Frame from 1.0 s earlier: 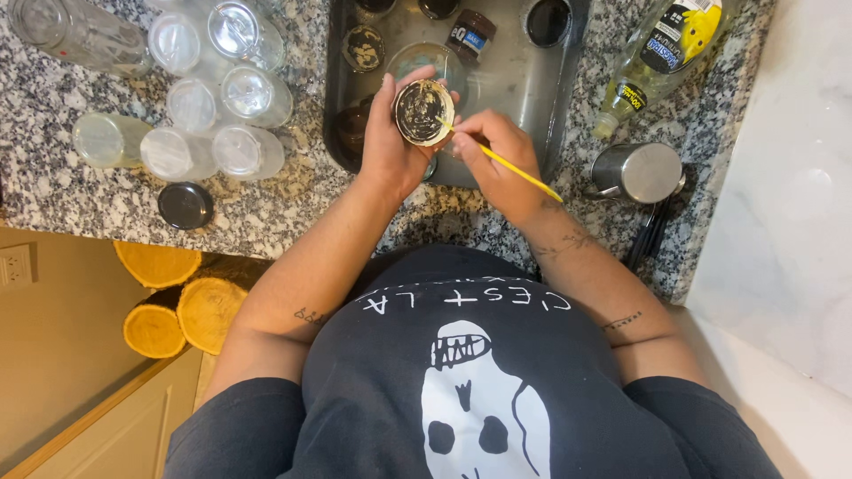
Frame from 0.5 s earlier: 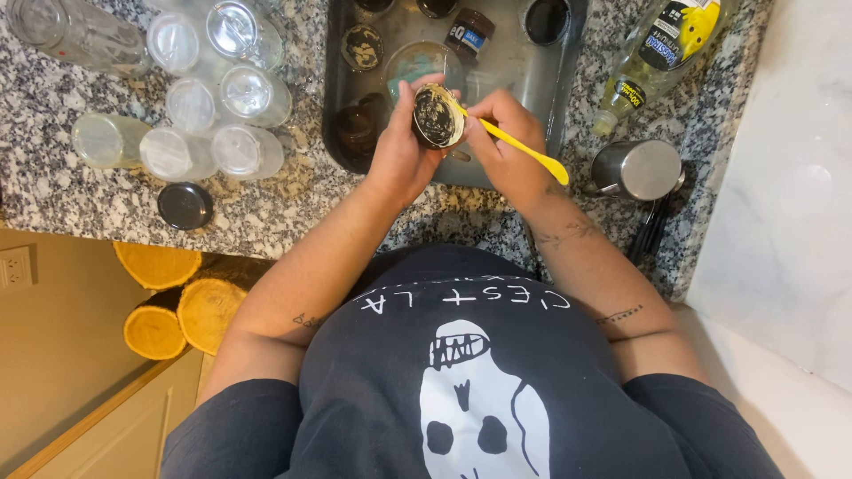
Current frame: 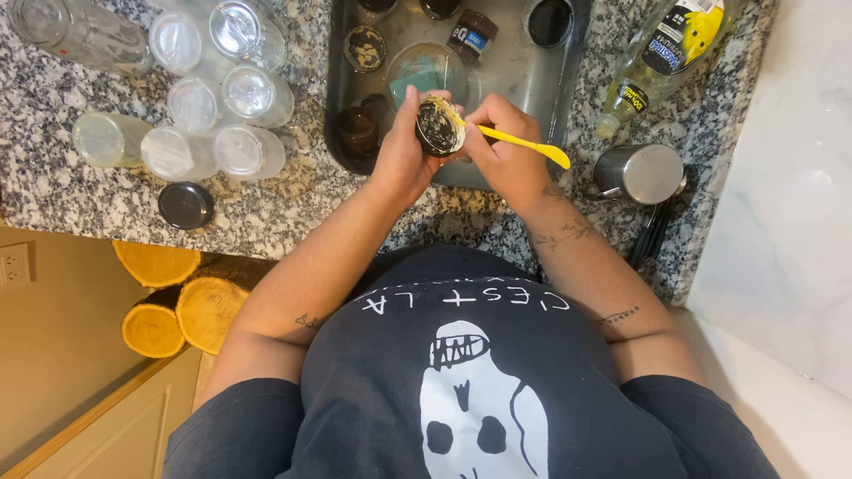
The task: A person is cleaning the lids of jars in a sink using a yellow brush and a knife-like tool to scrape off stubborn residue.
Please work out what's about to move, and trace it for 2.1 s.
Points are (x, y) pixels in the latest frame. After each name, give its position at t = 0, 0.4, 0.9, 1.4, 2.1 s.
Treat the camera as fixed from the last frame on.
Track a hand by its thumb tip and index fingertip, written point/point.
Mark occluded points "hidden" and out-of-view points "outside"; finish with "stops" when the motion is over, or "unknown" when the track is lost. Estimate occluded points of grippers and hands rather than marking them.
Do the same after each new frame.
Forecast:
yellow plastic knife-like scraper: (515, 140) (508, 157) (494, 168) (498, 171) (488, 174)
left hand: (409, 88)/(449, 97) (404, 86)/(443, 90) (405, 87)/(446, 104) (404, 93)/(441, 98) (412, 96)/(446, 122)
right hand: (472, 127)/(473, 131) (476, 133)/(470, 134) (462, 137)/(458, 136) (468, 135)/(458, 134) (454, 145)/(448, 140)

